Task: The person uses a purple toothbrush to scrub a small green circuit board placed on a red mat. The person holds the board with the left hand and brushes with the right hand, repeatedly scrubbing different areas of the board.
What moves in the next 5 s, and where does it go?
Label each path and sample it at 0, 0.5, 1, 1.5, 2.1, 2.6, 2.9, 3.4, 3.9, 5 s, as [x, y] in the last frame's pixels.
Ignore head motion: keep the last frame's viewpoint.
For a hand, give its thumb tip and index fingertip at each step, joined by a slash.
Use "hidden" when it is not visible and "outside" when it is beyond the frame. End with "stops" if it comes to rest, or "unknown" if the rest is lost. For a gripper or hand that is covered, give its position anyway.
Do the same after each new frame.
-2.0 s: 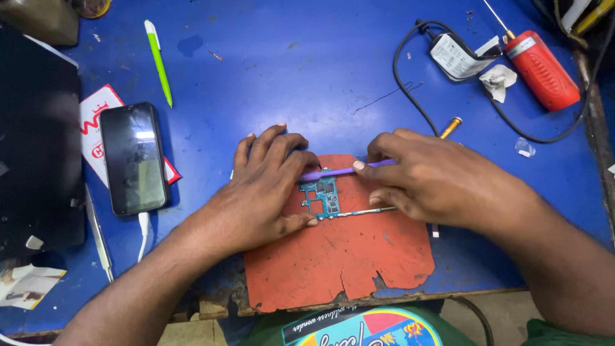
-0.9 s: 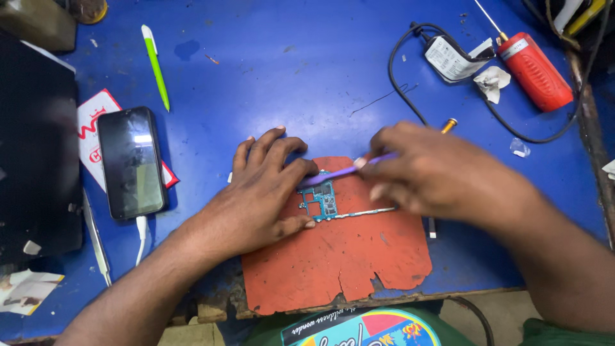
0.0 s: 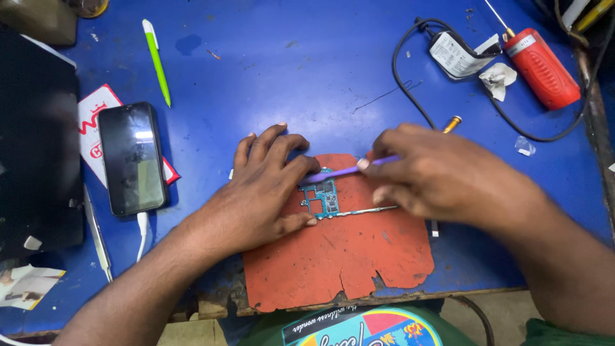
purple toothbrush: [353, 169] [371, 160] [364, 169] [354, 172] [351, 175] [365, 163] [368, 163] [362, 172] [354, 174] [356, 172]
right hand: [383, 198]/[367, 172] [393, 183]/[368, 162] [390, 192]/[370, 169] [388, 198]/[371, 173] [387, 205]/[369, 176] [390, 190]/[368, 168] [388, 192]/[361, 167] [393, 194]/[370, 171] stops

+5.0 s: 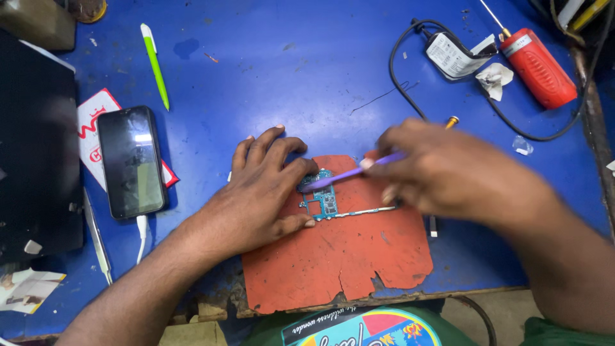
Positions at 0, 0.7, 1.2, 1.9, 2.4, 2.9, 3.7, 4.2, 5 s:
purple toothbrush: [354, 172] [349, 177] [369, 163] [350, 173] [374, 166] [361, 182] [360, 179] [367, 160] [353, 193]
small blue-green circuit board: [326, 199] [326, 198] [325, 198] [326, 198] [325, 199] [325, 199] [326, 199] [332, 214] [334, 214]
left hand: [308, 228]/[316, 165] [307, 226]/[314, 165] [306, 228]/[313, 166] [307, 226]/[314, 164] [306, 228]/[313, 166] [306, 226]/[313, 165] [307, 227]/[314, 167] [306, 237]/[324, 180] [310, 239]/[331, 187]
right hand: [391, 195]/[366, 172] [386, 203]/[365, 177] [396, 186]/[364, 166] [391, 197]/[366, 175] [401, 185]/[370, 171] [410, 208]/[378, 186] [397, 193]/[362, 177] [420, 141]/[402, 132] [391, 163]/[377, 165]

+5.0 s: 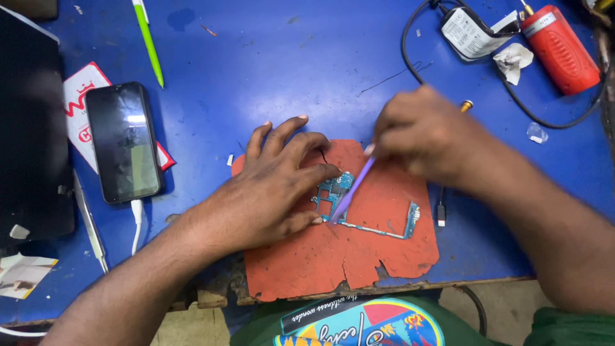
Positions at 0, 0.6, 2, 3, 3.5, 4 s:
purple toothbrush: [358, 180] [370, 155] [368, 170] [367, 168] [362, 174] [357, 179]
small blue-green circuit board: [338, 201] [340, 201] [337, 202] [326, 172] stops
left hand: [313, 226]/[336, 173] [310, 224]/[334, 171] [312, 176]/[320, 159] [312, 214]/[308, 150] [315, 214]/[306, 153] [314, 215]/[307, 156]
right hand: [400, 149]/[385, 151] [396, 138]/[378, 132] [407, 143]/[393, 142] [432, 145]/[403, 140] [419, 178]/[384, 174] [401, 196]/[395, 176]

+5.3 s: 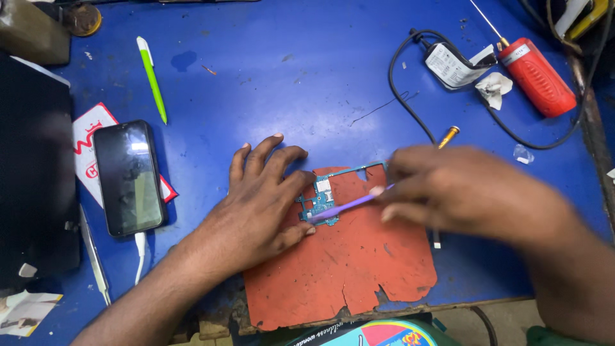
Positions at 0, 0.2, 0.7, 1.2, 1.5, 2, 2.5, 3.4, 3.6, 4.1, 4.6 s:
purple toothbrush: [359, 201] [353, 206] [368, 197] [358, 204] [355, 207] [355, 204] [366, 191] [365, 189] [347, 198] [356, 197] [359, 204]
right hand: [390, 220]/[372, 198] [387, 229]/[382, 209] [401, 221]/[386, 199] [410, 218]/[384, 205] [425, 214]/[383, 201] [418, 211]/[376, 198] [417, 193]/[384, 189] [413, 193]/[382, 190] [425, 210]/[381, 196] [418, 205]/[374, 194] [421, 211]/[378, 205]

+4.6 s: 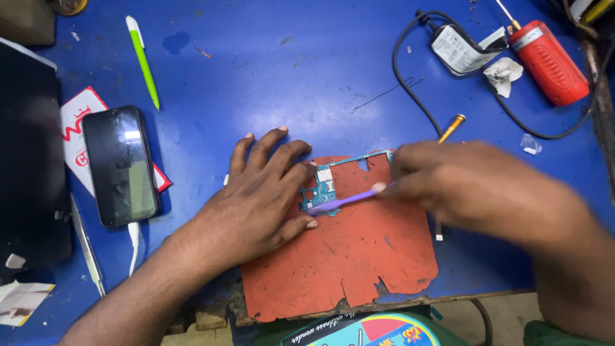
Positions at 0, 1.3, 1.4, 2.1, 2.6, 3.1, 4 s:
purple toothbrush: [358, 197] [364, 196] [347, 203] [342, 205] [364, 196] [348, 202] hidden
right hand: [423, 204]/[378, 198] [418, 196]/[384, 194] [418, 212]/[373, 198] [412, 214]/[376, 203] [412, 203]/[382, 197] [411, 210]/[371, 197] [180, 29]/[169, 21]

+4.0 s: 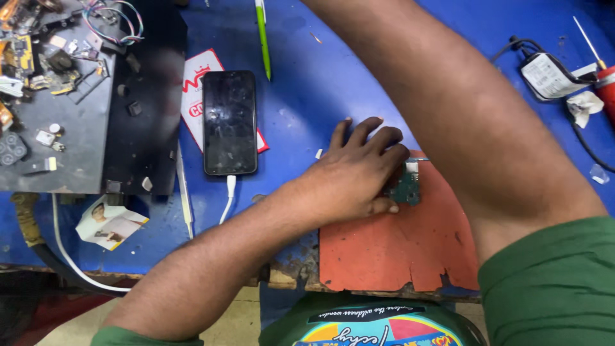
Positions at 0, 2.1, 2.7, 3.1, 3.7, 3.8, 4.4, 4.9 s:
purple toothbrush: hidden [359, 12] [451, 174] [465, 167] [464, 176] [465, 175] [465, 177] [444, 187]
small blue-green circuit board: [408, 179] [410, 184] [419, 180] [427, 174] stops
left hand: [389, 214]/[406, 154] [391, 215]/[402, 158] [392, 212]/[410, 155] [401, 207]/[419, 151] [399, 205]/[413, 155] [400, 204]/[415, 154] [397, 173]/[411, 158] [382, 170]/[410, 162]
right hand: [316, 16]/[307, 8] [367, 5]/[361, 14] [500, 161]/[484, 149] [517, 161]/[498, 147] [502, 178]/[486, 168] [503, 181]/[487, 171] [500, 182]/[484, 172] [505, 188]/[488, 184]

